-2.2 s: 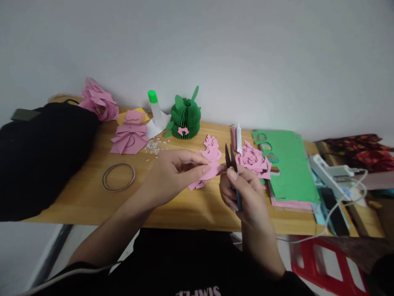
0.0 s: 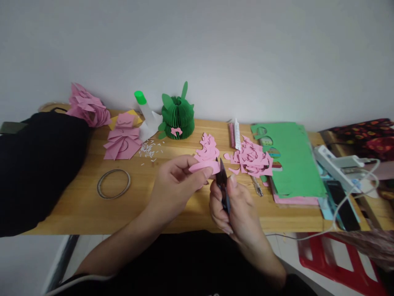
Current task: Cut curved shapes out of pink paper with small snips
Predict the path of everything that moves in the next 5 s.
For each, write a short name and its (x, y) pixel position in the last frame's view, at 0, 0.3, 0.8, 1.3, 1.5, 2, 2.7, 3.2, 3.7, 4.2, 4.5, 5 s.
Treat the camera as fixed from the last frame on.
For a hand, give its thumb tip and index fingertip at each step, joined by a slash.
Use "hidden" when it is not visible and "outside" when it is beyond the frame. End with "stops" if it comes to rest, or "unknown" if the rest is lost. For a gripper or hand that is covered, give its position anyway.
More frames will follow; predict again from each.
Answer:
small black snips with blue handles: (223, 183) (223, 183) (223, 182) (225, 184) (225, 184) (225, 184) (245, 180) (247, 181) (246, 181) (255, 170) (245, 170) (236, 164)
pink paper petal shape: (206, 167) (206, 167) (206, 167) (208, 165) (208, 165) (208, 165) (226, 159) (233, 166) (233, 167) (234, 169) (234, 171) (220, 167)
pink paper sheet with cut-out notches: (179, 197) (179, 197) (179, 197) (179, 197) (179, 197) (179, 197) (179, 197) (179, 197) (179, 197) (179, 197) (200, 170) (188, 176)
left hand: (214, 171)/(206, 177) (213, 171)/(206, 178) (213, 171)/(206, 177) (214, 169)/(210, 169) (215, 170)/(211, 175) (214, 168)/(213, 173) (232, 163)/(228, 164) (240, 171)/(238, 172) (240, 171)/(238, 172) (227, 176)/(226, 175) (192, 170)/(188, 169) (182, 168)/(179, 169)
right hand: (229, 172)/(216, 199) (228, 173)/(216, 199) (229, 174)/(218, 202) (230, 178)/(220, 204) (231, 178)/(221, 205) (230, 179)/(221, 204) (253, 171)/(239, 192) (253, 172)/(242, 195) (252, 171)/(242, 195) (242, 167)/(241, 173) (240, 172)/(240, 176) (225, 165)/(226, 169)

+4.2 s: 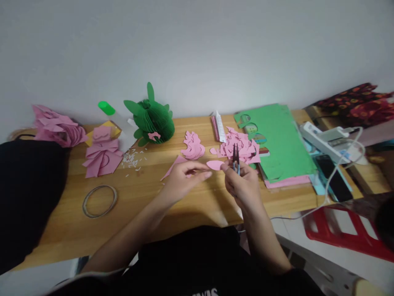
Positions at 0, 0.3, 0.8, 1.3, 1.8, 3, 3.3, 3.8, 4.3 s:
small black snips with blue handles: (236, 162) (230, 162) (220, 158) (206, 158) (206, 159) (210, 159) (204, 159) (199, 163) (196, 161)
pink paper petal shape: (215, 165) (220, 165) (205, 164) (199, 169) (199, 169) (199, 172) (191, 175) (187, 178) (184, 178)
pink paper sheet with cut-out notches: (175, 167) (183, 171) (172, 180) (159, 184) (146, 189) stops
pink 3-shaped paper cutout with ear: hidden (189, 185) (189, 185) (189, 185) (192, 187) (180, 191) (184, 195) (185, 204) (184, 203)
left hand: (209, 173)/(209, 172) (179, 172)/(175, 171) (167, 173)/(165, 174) (174, 179)/(177, 176) (198, 191)/(196, 175) (175, 195)/(176, 183) (183, 202)/(182, 186) (185, 189)/(186, 189) (187, 188)/(183, 194)
right hand: (222, 162)/(224, 167) (225, 166)/(227, 169) (210, 161)/(212, 165) (202, 163)/(197, 164) (203, 164)/(200, 164) (200, 168)/(201, 168) (191, 169)/(194, 168) (188, 170)/(189, 171) (183, 168)/(185, 170)

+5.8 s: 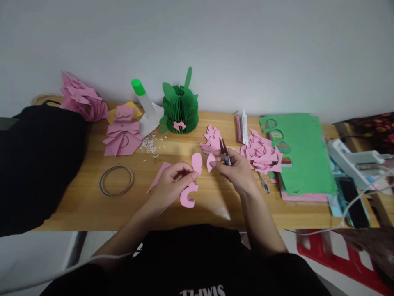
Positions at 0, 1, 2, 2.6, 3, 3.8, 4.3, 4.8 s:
small black snips with blue handles: (225, 156) (229, 154) (241, 162) (227, 181) (228, 186) (193, 180) (166, 169) (161, 163)
pink paper petal shape: (211, 162) (205, 161) (216, 167) (210, 165) (213, 173) (174, 171) (141, 161) (138, 155)
left hand: (198, 174)/(194, 177) (201, 176)/(195, 176) (200, 171)/(202, 168) (209, 166)/(204, 169) (217, 173)/(212, 181) (177, 176)/(169, 180) (144, 162)/(139, 168) (139, 156)/(136, 164)
right hand: (209, 162)/(211, 156) (207, 161)/(212, 153) (217, 168)/(221, 161) (237, 172)/(215, 192) (228, 180)/(221, 199) (192, 170)/(189, 197) (162, 161)/(167, 188) (157, 153)/(163, 183)

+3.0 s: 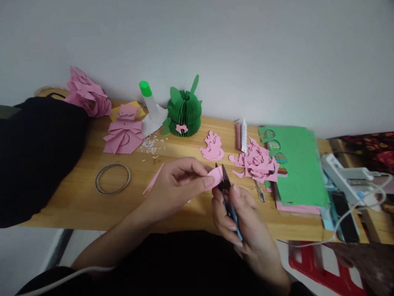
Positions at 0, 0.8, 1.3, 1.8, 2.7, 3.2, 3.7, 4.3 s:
small black snips with blue handles: (227, 192) (194, 183) (168, 169) (164, 164) (163, 166) (164, 167) (163, 167) (173, 143)
pink paper petal shape: (214, 177) (176, 172) (145, 160) (142, 154) (135, 154) (134, 154) (134, 153) (147, 135)
left hand: (217, 177)/(212, 185) (179, 177)/(170, 181) (147, 161)/(142, 167) (144, 155)/(139, 163) (139, 152)/(132, 159) (137, 152)/(130, 161) (138, 149)/(132, 155) (148, 129)/(145, 133)
right hand: (228, 185)/(220, 204) (194, 173)/(188, 199) (165, 161)/(168, 189) (161, 154)/(163, 184) (157, 158)/(166, 187) (161, 158)/(167, 190) (159, 158)/(166, 189) (161, 121)/(168, 146)

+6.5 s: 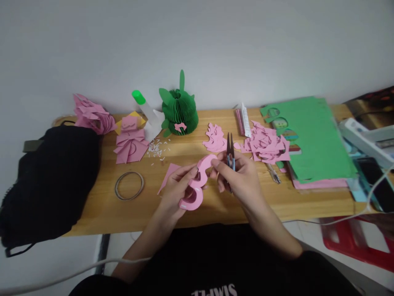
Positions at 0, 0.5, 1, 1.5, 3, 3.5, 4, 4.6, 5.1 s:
small black snips with blue handles: (230, 155) (232, 158) (231, 160) (231, 158) (225, 164) (225, 164) (228, 165) (227, 168) (233, 171)
pink paper petal shape: (208, 161) (209, 162) (209, 161) (211, 160) (210, 161) (213, 160) (210, 161) (218, 176) (219, 180)
pink 3-shaped paper cutout with ear: (197, 184) (198, 183) (199, 182) (200, 181) (201, 185) (203, 183) (202, 183) (202, 193) (208, 206)
left hand: (203, 169)/(200, 166) (200, 168)/(200, 167) (202, 168)/(201, 165) (203, 168)/(202, 167) (205, 169)/(203, 168) (207, 169)/(204, 167) (206, 168)/(202, 164) (206, 174)/(205, 174) (210, 187)/(206, 182)
right hand: (210, 159)/(217, 161) (211, 159)/(219, 162) (211, 159)/(217, 164) (212, 158)/(218, 164) (202, 165)/(218, 177) (203, 164)/(220, 177) (210, 161)/(213, 166) (216, 173)/(221, 174) (235, 175)/(231, 166)

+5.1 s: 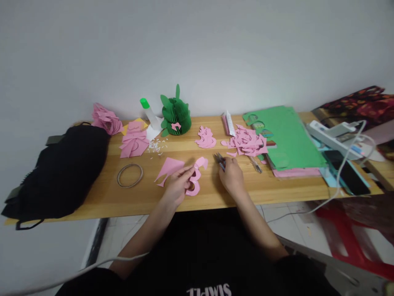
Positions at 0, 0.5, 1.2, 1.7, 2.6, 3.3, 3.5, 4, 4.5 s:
pink 3-shaped paper cutout with ear: (195, 178) (197, 178) (196, 173) (195, 172) (195, 171) (195, 161) stops
left hand: (198, 168)/(196, 167) (201, 168)/(199, 168) (198, 162)/(199, 166) (198, 161)/(200, 162) (201, 159)/(203, 164) (198, 153)/(203, 154) (197, 153)/(202, 153) (195, 152)/(201, 151) (194, 151)/(199, 151)
right hand: (222, 166)/(219, 159) (204, 168)/(198, 169) (201, 165)/(199, 165) (202, 164)/(199, 162) (203, 164)/(202, 158) (202, 154)/(200, 151) stops

